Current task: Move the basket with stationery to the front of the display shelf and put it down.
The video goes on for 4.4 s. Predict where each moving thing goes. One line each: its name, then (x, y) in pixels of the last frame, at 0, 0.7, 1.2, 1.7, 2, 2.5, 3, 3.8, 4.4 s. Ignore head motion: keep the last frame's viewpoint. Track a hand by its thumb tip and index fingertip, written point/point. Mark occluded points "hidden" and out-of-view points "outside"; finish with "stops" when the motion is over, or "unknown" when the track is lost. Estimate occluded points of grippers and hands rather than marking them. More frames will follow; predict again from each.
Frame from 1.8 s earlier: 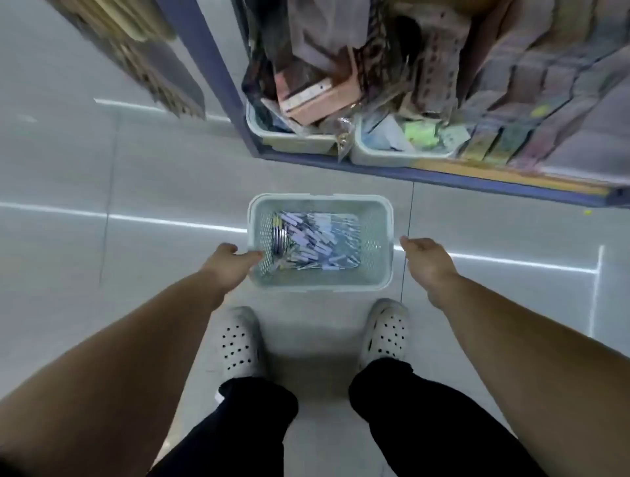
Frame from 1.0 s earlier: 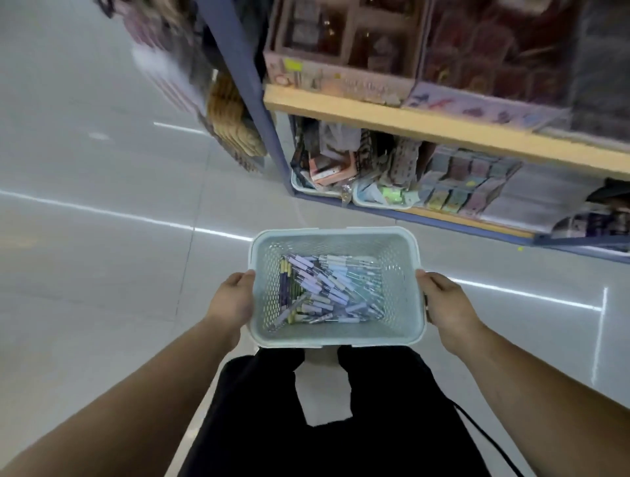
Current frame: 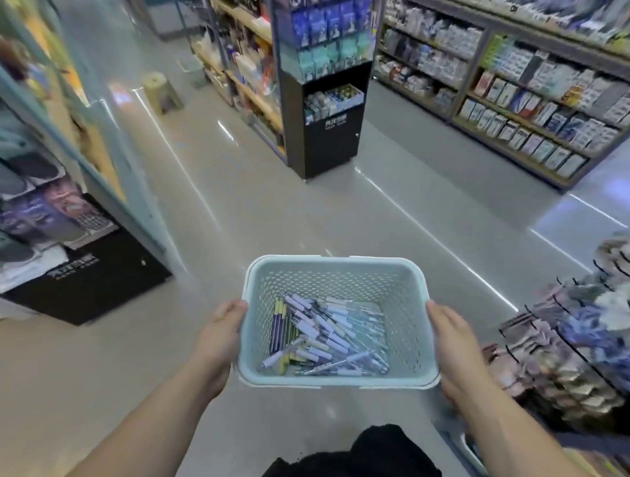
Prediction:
light blue perforated plastic basket: (338, 322) (238, 145) (201, 81) (174, 45) (162, 21) (137, 3) outside outside outside
bunch of green and purple pencil lead cases: (280, 332) (209, 166) (180, 98) (156, 59) (145, 33) (124, 15) outside outside outside
left hand: (246, 303)/(257, 311) (178, 151)/(187, 153) (154, 84)/(162, 86) (134, 48)/(143, 50) (126, 22)/(134, 25) (106, 4)/(112, 7) outside outside outside
right hand: (426, 305)/(414, 321) (282, 122)/(279, 132) (238, 64)/(235, 73) (203, 32)/(202, 39) (189, 12)/(188, 19) outside/(162, 2) outside outside outside

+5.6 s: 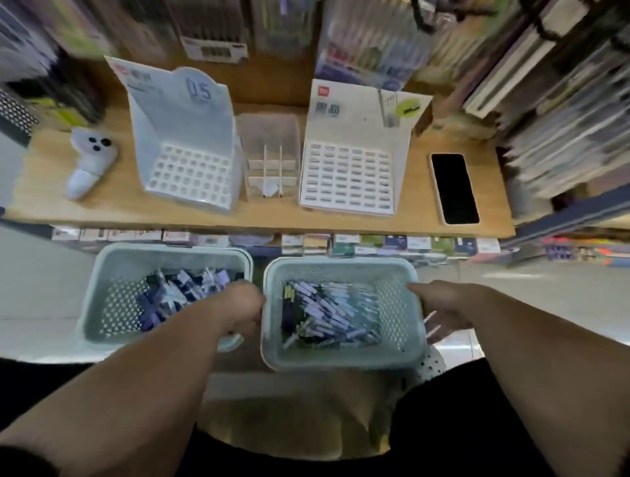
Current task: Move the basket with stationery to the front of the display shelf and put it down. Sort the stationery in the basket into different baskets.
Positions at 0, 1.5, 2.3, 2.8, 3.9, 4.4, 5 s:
light blue perforated plastic basket: (344, 313) (324, 303) (322, 294) stops
bunch of pale blue and lilac pens: (187, 290) (187, 290) (187, 290) (179, 297) (173, 282) (220, 240) (334, 298)
bunch of green and purple pencil lead cases: (289, 310) (275, 301) hidden hidden hidden hidden (276, 297)
left hand: (270, 304)/(268, 313) (250, 307)/(241, 316) (96, 295)/(96, 310) (95, 295)/(96, 309) (95, 295)/(94, 310) (114, 289)/(98, 280) (224, 308)/(202, 293)
right hand: (404, 285)/(406, 313) (364, 282)/(387, 270) (179, 287)/(206, 268) (162, 313)/(196, 298) (166, 306)/(173, 295) (208, 273)/(208, 272) (320, 322)/(327, 319)

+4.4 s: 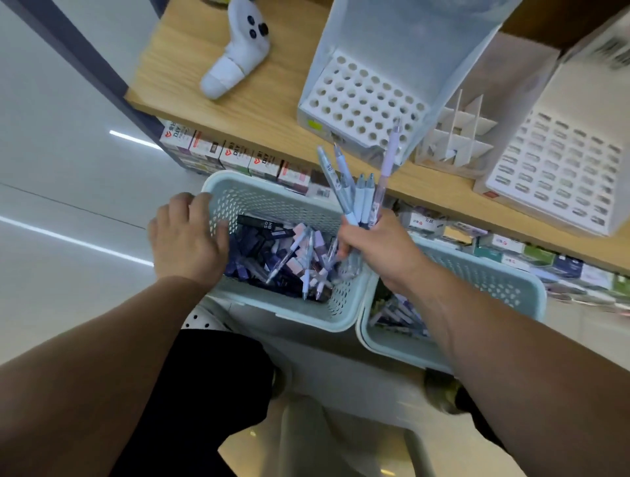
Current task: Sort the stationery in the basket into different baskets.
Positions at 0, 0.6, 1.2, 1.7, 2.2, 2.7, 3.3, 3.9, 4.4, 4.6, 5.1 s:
bunch of pale blue and lilac pens: (360, 202) (452, 308) hidden hidden hidden hidden hidden hidden hidden hidden hidden
bunch of lilac and clear pens: (313, 261) (313, 261) (313, 261) (316, 260) (306, 252) (301, 249) (429, 289) (436, 302) (457, 303) (457, 303) hidden
left hand: (221, 221)/(205, 205) (324, 278)/(296, 250) (315, 263)/(303, 261) (267, 228)/(272, 225) (209, 198)/(196, 180) (213, 197)/(204, 187) (253, 228)/(226, 179) (375, 267)/(353, 246) stops
right hand: (340, 240)/(345, 240) (436, 332)/(445, 332) (415, 271)/(412, 271) (302, 257)/(345, 245) (285, 262)/(321, 242) (291, 251)/(299, 244) (402, 285)/(408, 287) (427, 299)/(440, 289) (386, 305)/(379, 300) (377, 308)/(384, 329) (446, 308)/(451, 310)

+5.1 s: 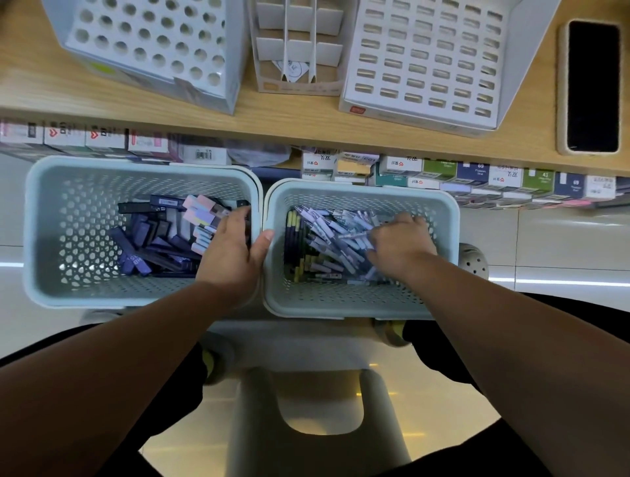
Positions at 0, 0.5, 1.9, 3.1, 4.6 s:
right hand: (368, 248)/(377, 248) (312, 257)/(297, 236) (315, 260)/(322, 252) (280, 243)/(292, 243) (282, 241)/(286, 238)

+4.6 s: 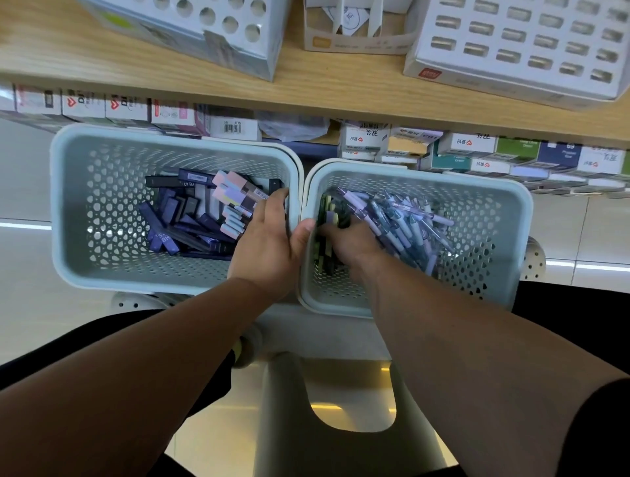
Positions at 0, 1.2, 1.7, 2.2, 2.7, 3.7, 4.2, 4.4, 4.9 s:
bunch of green and purple pencil lead cases: (332, 229) (337, 230) (338, 231) (353, 232) (220, 223) (227, 218) stops
left hand: (310, 215)/(286, 190) (307, 214)/(285, 188) (307, 215)/(283, 186) (262, 195)/(250, 172) (113, 201)/(59, 160) (311, 222)/(301, 206) (357, 253)/(370, 253) (360, 241)/(355, 236) (374, 245)/(379, 240)
right hand: (315, 226)/(319, 222) (322, 230)/(328, 213) (310, 221)/(331, 203) (331, 219)/(351, 193) (178, 200)/(230, 178) (399, 194)/(396, 191) (427, 246)/(412, 215) (452, 234)/(448, 220) (469, 242)/(467, 229)

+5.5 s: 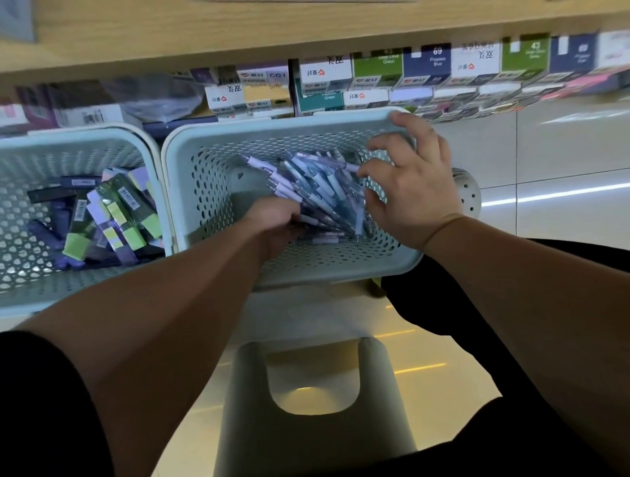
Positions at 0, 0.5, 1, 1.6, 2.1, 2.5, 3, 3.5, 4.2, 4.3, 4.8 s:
small bunch of purple pencil lead cases: (310, 234) (308, 233) (295, 225) (269, 215) (207, 206) (60, 219) (109, 195) (114, 221) stops
left hand: (296, 220)/(305, 213) (310, 222)/(311, 212) (309, 216)/(305, 207) (280, 203)/(281, 207) (227, 206)/(225, 210) (98, 230)/(96, 227) (130, 186)/(121, 176) (175, 191)/(167, 181) stops
right hand: (373, 185)/(372, 173) (371, 188)/(372, 174) (367, 194)/(372, 177) (367, 189)/(374, 174) (348, 201)/(351, 180) (296, 213)/(313, 179) (315, 206)/(337, 153) (304, 219)/(345, 151) (297, 220)/(323, 170) (296, 220)/(322, 171) (299, 221)/(314, 179)

